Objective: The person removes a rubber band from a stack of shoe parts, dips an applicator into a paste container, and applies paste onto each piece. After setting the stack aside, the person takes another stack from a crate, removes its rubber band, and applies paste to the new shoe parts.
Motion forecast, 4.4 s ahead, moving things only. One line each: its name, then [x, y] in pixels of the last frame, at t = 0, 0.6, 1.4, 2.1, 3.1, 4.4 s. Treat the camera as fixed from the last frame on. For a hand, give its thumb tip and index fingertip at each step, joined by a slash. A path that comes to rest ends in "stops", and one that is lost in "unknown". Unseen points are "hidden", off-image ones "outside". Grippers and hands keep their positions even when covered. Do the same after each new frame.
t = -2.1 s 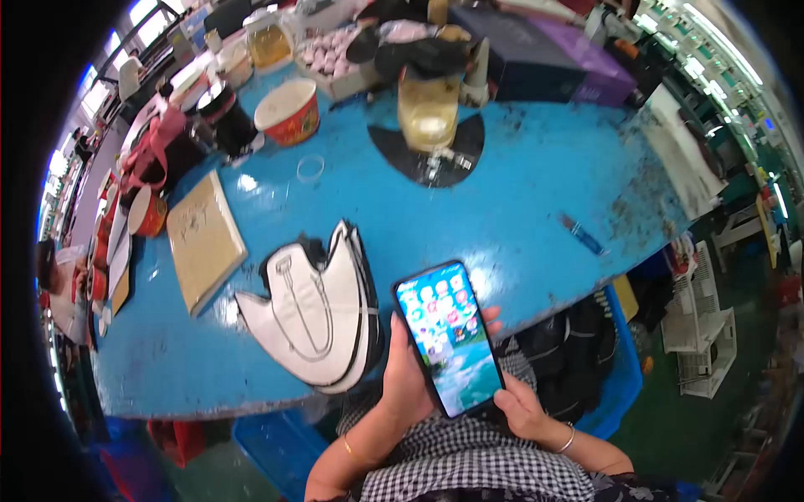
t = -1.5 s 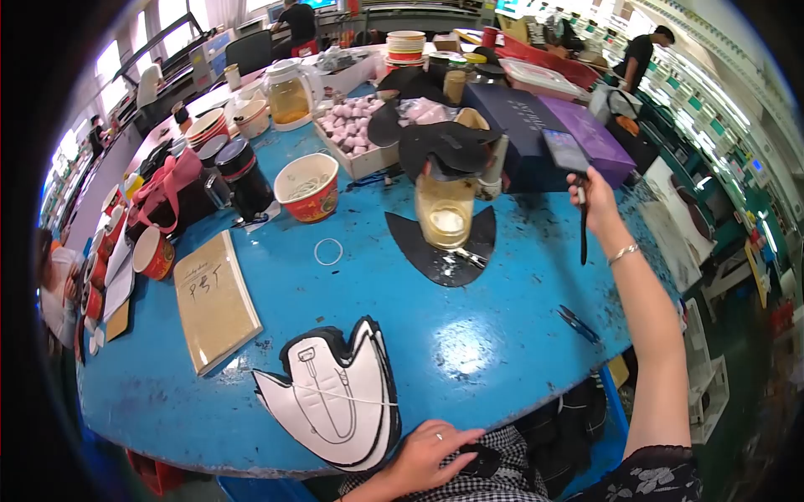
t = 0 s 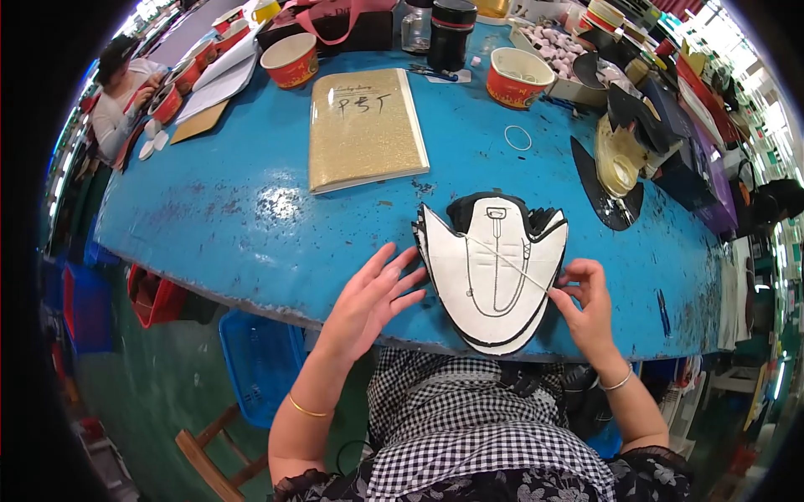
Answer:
white rubber band: [506, 261] [517, 261] [496, 275] [489, 282] [487, 285] [525, 140]
stack of white shoe uppers: [494, 271] [501, 269] [478, 280] [481, 283] [481, 282] [522, 296]
left hand: [392, 266]/[395, 247] [498, 273]/[476, 244] [467, 288]/[456, 260] [468, 291]/[441, 257] [465, 312]/[438, 267] [500, 307]/[488, 267]
right hand: [548, 292]/[559, 271] [546, 310]/[551, 305] [527, 325]/[528, 310] [526, 337]/[529, 331] [521, 315]/[526, 307] [603, 379]/[554, 342]

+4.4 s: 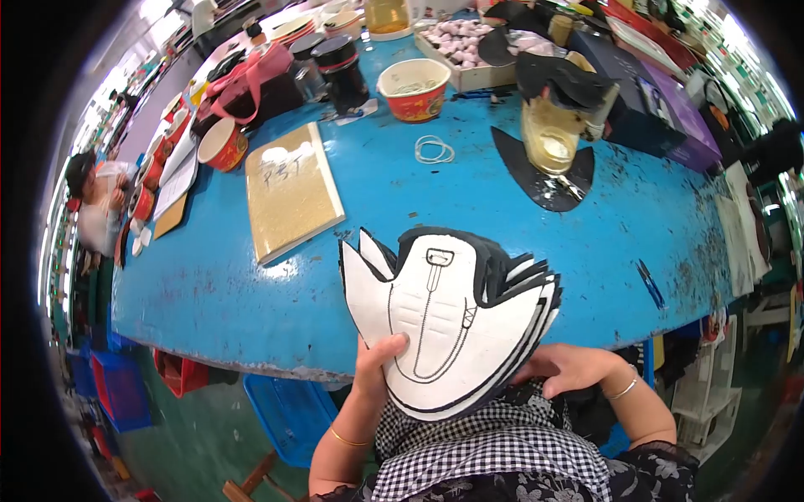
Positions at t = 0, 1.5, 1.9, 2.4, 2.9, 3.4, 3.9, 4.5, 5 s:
stack of white shoe uppers: [440, 320] [536, 268] stops
metal clip paste applicator: [568, 187] [573, 186] [587, 154] [559, 140] [565, 145] [547, 249] [543, 255] [562, 140] [559, 235]
white shoe upper with black edge: hidden hidden hidden hidden hidden [534, 257] [534, 257] [391, 258] [404, 262]
left hand: [402, 341]/[403, 298] [529, 271]/[495, 239] [497, 262]/[457, 207] [496, 268]/[461, 208] [536, 346]/[551, 308] [536, 344]/[549, 308] [533, 337]/[545, 309] [400, 321]/[402, 294] [534, 353]/[546, 317]
right hand: [542, 394]/[496, 356] [578, 197]/[585, 188] [594, 156]/[592, 154] [559, 140]/[561, 132] [568, 151]/[569, 141] [550, 264]/[550, 247] [550, 264]/[551, 246] [559, 141]/[564, 131] [565, 245]/[563, 230]

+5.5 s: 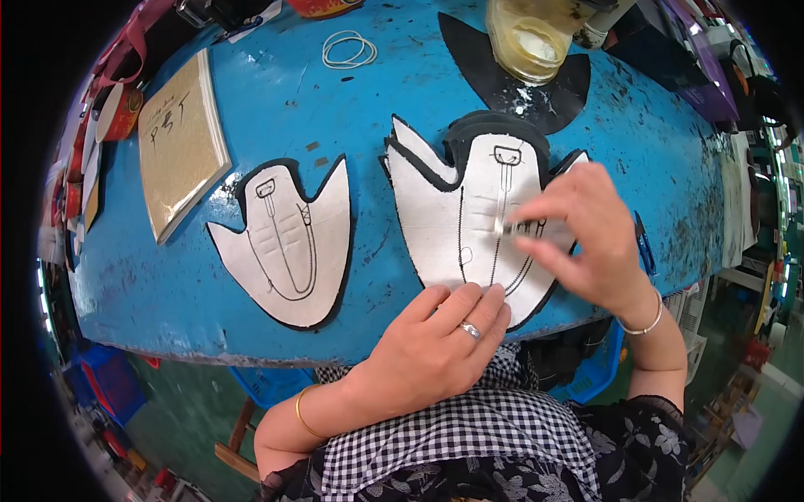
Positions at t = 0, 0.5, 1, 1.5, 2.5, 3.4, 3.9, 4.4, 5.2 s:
metal clip paste applicator: [519, 227] [604, 178] [588, 211] [547, 38] [518, 192] [546, 201] [509, 177] [560, 127] [564, 53]
white shoe upper with black edge: [495, 223] [333, 267] [270, 230] [270, 230] [270, 230] hidden hidden hidden hidden
white shoe upper with black edge: hidden hidden hidden hidden hidden [486, 220] [486, 220] [485, 220] [277, 207]
left hand: [480, 338]/[500, 308] [335, 355]/[327, 348] [420, 314]/[434, 252] [466, 265]/[472, 192] [469, 336]/[493, 306] [329, 303]/[332, 277] [450, 324]/[479, 298] [456, 318]/[483, 289] [480, 338]/[507, 308]
right hand: [518, 237]/[525, 215] [617, 177]/[609, 155] [599, 208]/[592, 189] [542, 37]/[549, 24] [513, 202]/[525, 179] [542, 210]/[551, 187] [507, 188]/[521, 166] [558, 132]/[566, 116] [569, 55]/[573, 44]

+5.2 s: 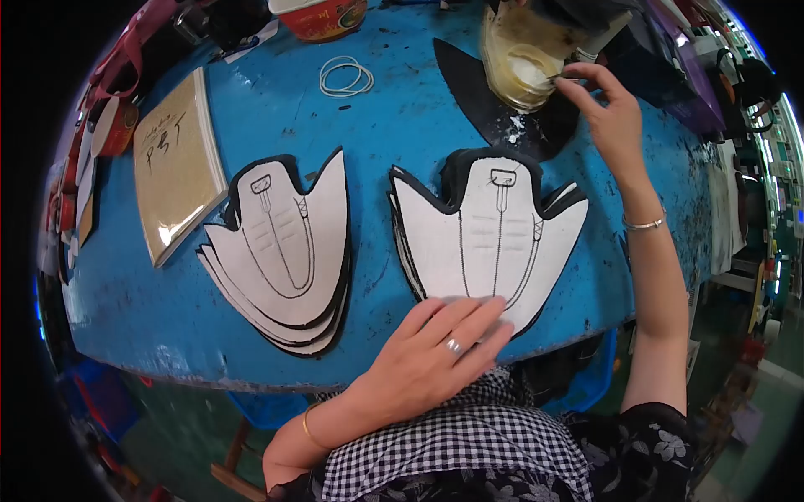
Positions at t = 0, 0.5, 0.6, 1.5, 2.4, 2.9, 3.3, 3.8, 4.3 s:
metal clip paste applicator: [557, 82] [513, 230] [518, 199] [520, 245] [561, 72] [557, 57] [532, 208] [510, 245] [549, 220]
white shoe upper with black edge: hidden hidden hidden [489, 252] [480, 268] [281, 242] [281, 242] [281, 242] hidden
white shoe upper with black edge: hidden hidden hidden hidden hidden [489, 251] [489, 251] [489, 251] [280, 250]
left hand: [478, 362]/[503, 334] [465, 361]/[493, 324] [468, 360]/[492, 325] [404, 365]/[415, 335] [458, 350]/[487, 325] [372, 354]/[380, 324] [475, 356]/[491, 320] [472, 350]/[492, 318] [310, 320]/[306, 298]
right hand: [561, 84]/[565, 72] [511, 236]/[522, 212] [514, 212]/[528, 191] [520, 258]/[527, 235] [561, 77]/[566, 65] [549, 68]/[557, 55] [535, 213]/[537, 193] [511, 253]/[514, 238] [548, 228]/[554, 205]

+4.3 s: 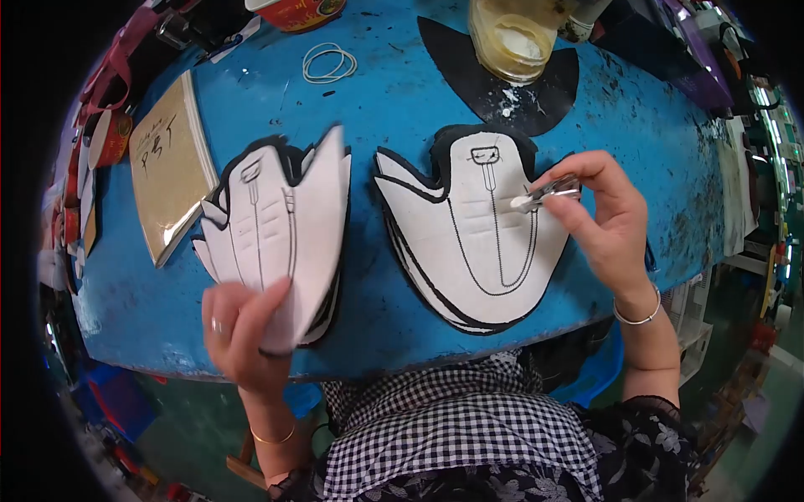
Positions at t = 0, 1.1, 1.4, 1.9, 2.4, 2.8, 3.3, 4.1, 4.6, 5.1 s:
metal clip paste applicator: [545, 195] [560, 56] [537, 36] [562, 63] [501, 182] [540, 204] [522, 212] [520, 195] [534, 33] [556, 65]
white shoe upper with black edge: [490, 227] [478, 242] [271, 265] [253, 232] [253, 232] [253, 232] hidden hidden hidden hidden
white shoe upper with black edge: hidden hidden [487, 227] [487, 227] [487, 227] [473, 243] [258, 234] [258, 234] [258, 234] hidden
white shoe upper with black edge: hidden hidden hidden hidden hidden hidden [482, 225] [482, 225] [377, 284] [243, 245]
left hand: [300, 310]/[291, 288] [469, 334]/[500, 306] [297, 346]/[293, 325] [470, 345]/[489, 314] [467, 345]/[483, 312] [464, 327]/[485, 300] [361, 334]/[353, 303] [464, 338]/[484, 310] [375, 386]/[398, 372] [416, 363]/[419, 341]
right hand: [544, 203]/[550, 178] [560, 55]/[562, 47] [526, 36]/[535, 23] [563, 65]/[564, 56] [499, 196]/[510, 171] [537, 211]/[546, 188] [521, 225]/[530, 202] [521, 205]/[530, 181] [528, 35]/[536, 21] [556, 66]/[554, 60]

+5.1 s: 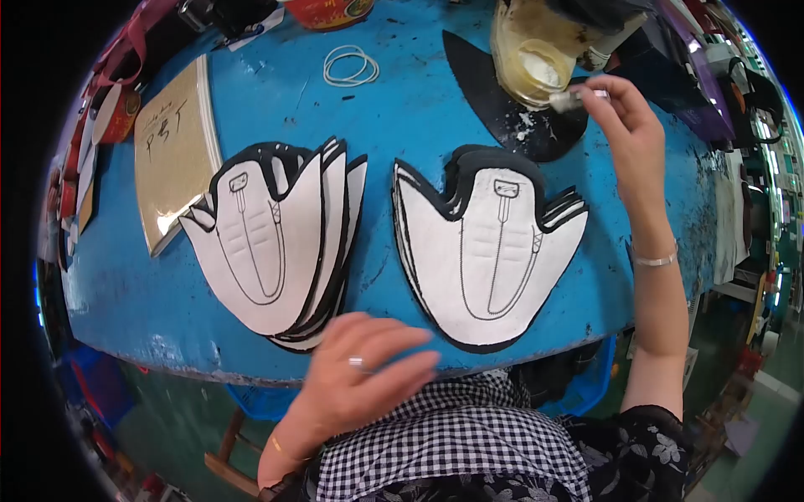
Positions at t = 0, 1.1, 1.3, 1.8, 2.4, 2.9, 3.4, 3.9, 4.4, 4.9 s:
metal clip paste applicator: [577, 97] [581, 215] [569, 225] [509, 233] [573, 169] [566, 59] [581, 97] [510, 232] [574, 205] [547, 224]
white shoe upper with black edge: [496, 254] [486, 281] [326, 311] [266, 249] [266, 249] [266, 249] hidden hidden hidden hidden
white shoe upper with black edge: hidden hidden [489, 247] [489, 247] [485, 248] [218, 315] [261, 257] [261, 257] [261, 257] hidden
white shoe upper with black edge: hidden hidden hidden hidden hidden [490, 254] [490, 254] [490, 254] [481, 269] [261, 252]
left hand: [418, 376]/[425, 356] [459, 362]/[486, 341] [339, 405]/[345, 392] [464, 359]/[487, 327] [464, 336]/[488, 313] [216, 422]/[223, 430] [430, 386]/[439, 360] [479, 358]/[493, 324] [470, 346]/[493, 316] [360, 351]/[353, 320]
right hand: [577, 98]/[575, 91] [582, 216]/[589, 193] [567, 228]/[574, 204] [504, 244]/[512, 219] [571, 170]/[581, 153] [560, 61]/[566, 51] [583, 96]/[581, 88] [509, 243]/[518, 220] [576, 210]/[579, 194] [548, 230]/[552, 210]

